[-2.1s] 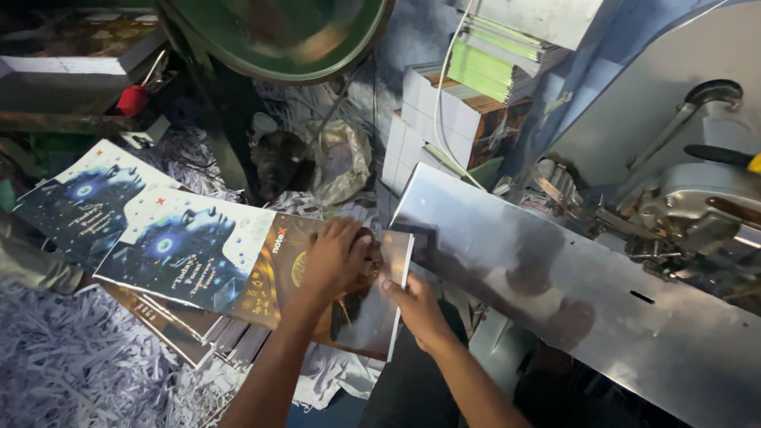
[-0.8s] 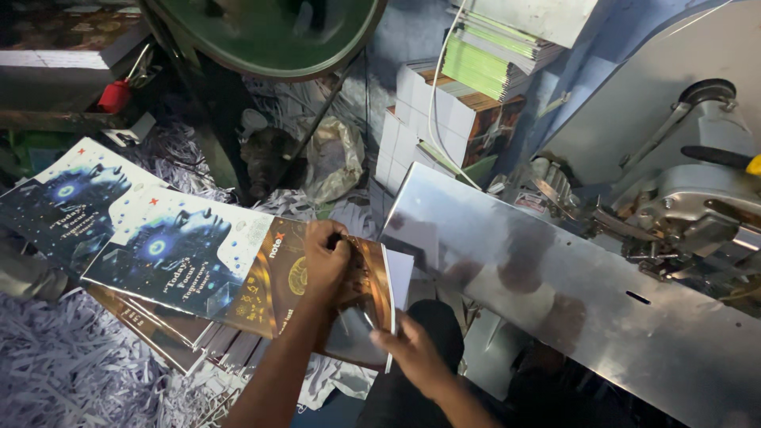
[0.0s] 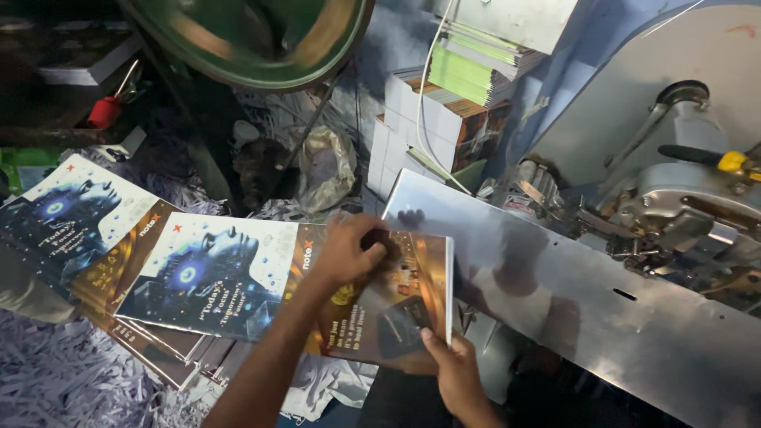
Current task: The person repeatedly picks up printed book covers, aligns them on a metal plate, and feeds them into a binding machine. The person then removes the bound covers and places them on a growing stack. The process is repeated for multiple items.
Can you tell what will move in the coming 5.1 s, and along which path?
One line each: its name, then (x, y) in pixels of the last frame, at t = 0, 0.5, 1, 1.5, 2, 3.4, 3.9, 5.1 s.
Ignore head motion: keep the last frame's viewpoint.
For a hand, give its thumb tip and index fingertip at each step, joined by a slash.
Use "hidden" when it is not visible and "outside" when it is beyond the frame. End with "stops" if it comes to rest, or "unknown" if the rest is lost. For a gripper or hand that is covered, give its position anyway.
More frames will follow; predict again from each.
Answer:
blue and brown printed booklet: (289, 289) (366, 276) (398, 257) (398, 253) (399, 261) (353, 232) (346, 185) (431, 232)
left hand: (382, 250)/(383, 229) (332, 199)/(311, 209) (253, 185)/(234, 177) (214, 227)/(218, 203) (235, 183)/(235, 167) (180, 116)/(179, 97) (176, 63)/(174, 44) (334, 142)/(337, 129)
right hand: (428, 334)/(415, 328) (538, 341)/(526, 329) (572, 344)/(557, 330) (574, 342)/(558, 332) (672, 330)/(577, 332) (546, 347)/(536, 323) (511, 272)/(498, 261) (588, 266)/(596, 279)

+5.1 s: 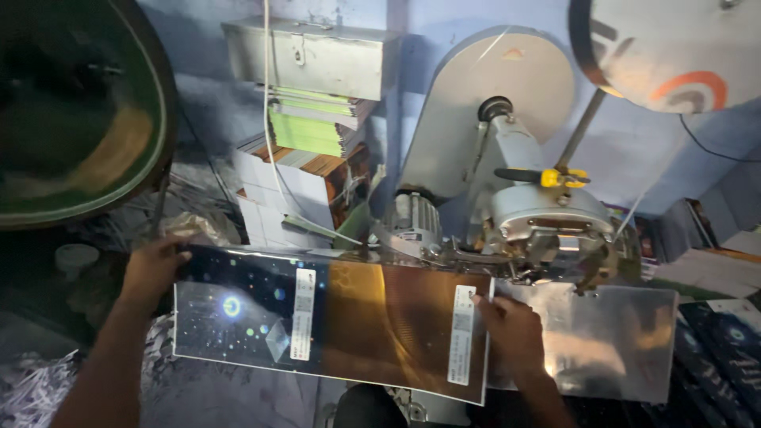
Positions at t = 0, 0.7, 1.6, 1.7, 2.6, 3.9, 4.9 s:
blue and brown printed booklet: (327, 319) (373, 322) (384, 323) (384, 324) (429, 330) (451, 333) (462, 333)
left hand: (189, 257)/(188, 240) (235, 266)/(232, 247) (244, 267)/(242, 248) (245, 266)/(242, 248) (288, 270)/(285, 251) (307, 275)/(304, 255) (317, 276)/(315, 257)
right hand: (476, 298)/(487, 303) (523, 305)/(559, 295) (535, 313)/(544, 279) (537, 314)/(545, 281) (581, 316)/(589, 280) (599, 314)/(612, 283) (552, 305)/(569, 288)

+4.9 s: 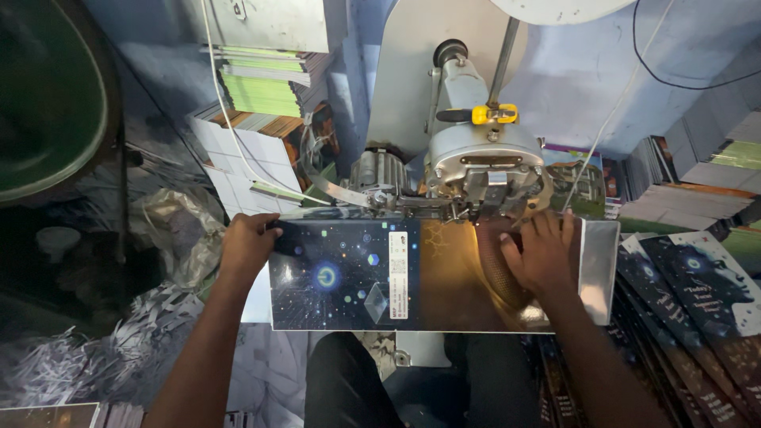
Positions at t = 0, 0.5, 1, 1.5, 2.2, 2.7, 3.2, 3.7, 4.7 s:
blue and brown printed booklet: (421, 273) (436, 274) (454, 273) (458, 275) (489, 273) (495, 274) (520, 274) (541, 275) (579, 274)
left hand: (278, 232)/(274, 214) (295, 233)/(291, 216) (311, 233)/(307, 217) (315, 235)/(295, 210) (341, 245)/(341, 229) (345, 244)/(348, 233) (374, 254)/(378, 232) (392, 255)/(399, 232) (426, 264)/(432, 233)
right hand: (505, 240)/(522, 223) (522, 239)/(534, 218) (540, 238)/(547, 212) (538, 235)/(550, 210) (495, 235)/(508, 214) (499, 236)/(513, 215) (492, 240)/(504, 212) (514, 240)/(529, 213) (488, 244)/(502, 215)

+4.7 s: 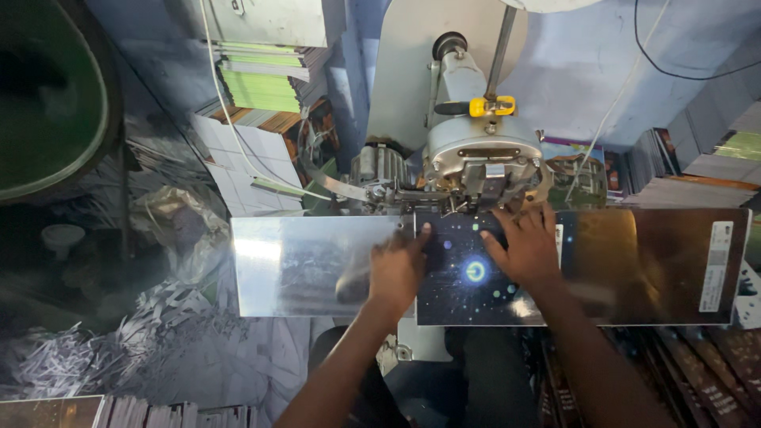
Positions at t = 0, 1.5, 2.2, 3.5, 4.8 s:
blue and brown printed booklet: (574, 266) (601, 265) (642, 270) outside outside
left hand: (423, 258)/(429, 227) (440, 270)/(447, 234) (459, 282)/(444, 229) (462, 285)/(451, 232) (461, 287)/(451, 235)
right hand: (484, 237)/(497, 209) (533, 246)/(534, 208) (621, 253)/(610, 212) outside (624, 269)/(643, 231)

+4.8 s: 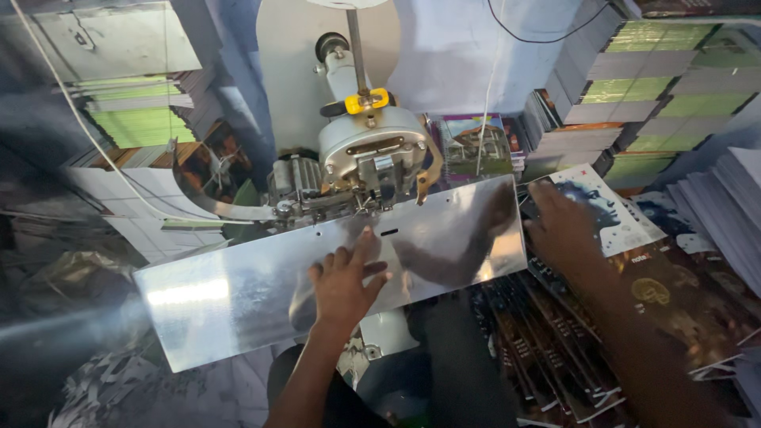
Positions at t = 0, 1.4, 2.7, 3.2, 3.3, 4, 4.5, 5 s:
blue and brown printed booklet: (630, 262) (533, 250) stops
left hand: (387, 279)/(366, 231) (285, 279)/(273, 249) (141, 355)/(100, 330) outside outside outside outside outside
right hand: (528, 224)/(535, 186) (311, 271)/(294, 242) (262, 258)/(269, 225) (260, 257)/(269, 224) (261, 257)/(268, 223) (258, 260)/(264, 225) (229, 311)/(225, 273) (125, 426)/outside

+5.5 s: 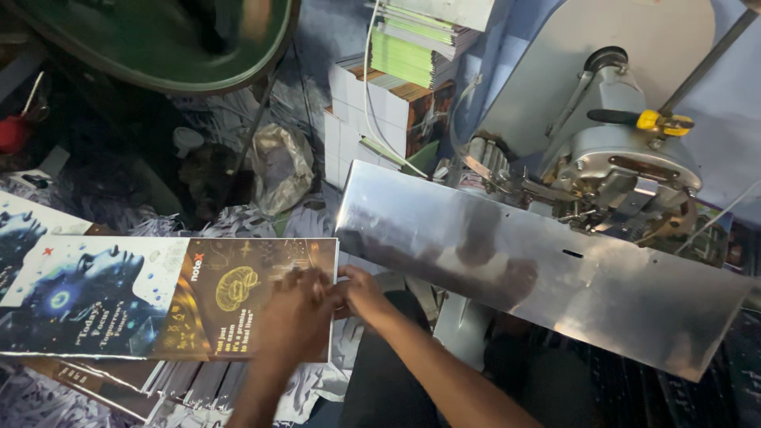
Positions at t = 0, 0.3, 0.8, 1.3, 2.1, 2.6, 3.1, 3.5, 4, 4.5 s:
blue and brown printed booklet: (170, 297) (199, 300) (216, 298) (222, 297) (266, 288) (341, 258) (382, 232) (360, 228) (350, 217) (342, 206)
left hand: (332, 299)/(320, 282) (302, 243)/(299, 219) (309, 240)/(305, 231) (311, 240)/(308, 233) (317, 223)/(299, 225) (217, 194)/(197, 219) (175, 232)/(191, 229) (148, 222)/(151, 205) (174, 177)/(170, 156) (149, 162)/(146, 141)
right hand: (330, 287)/(324, 279) (350, 280)/(347, 266) (365, 272)/(359, 265) (363, 298)/(361, 280) (411, 291)/(400, 294) (504, 284)/(491, 273) (539, 288)/(524, 294) (540, 283)/(520, 285) (609, 258)/(527, 268) (556, 275)/(532, 282)

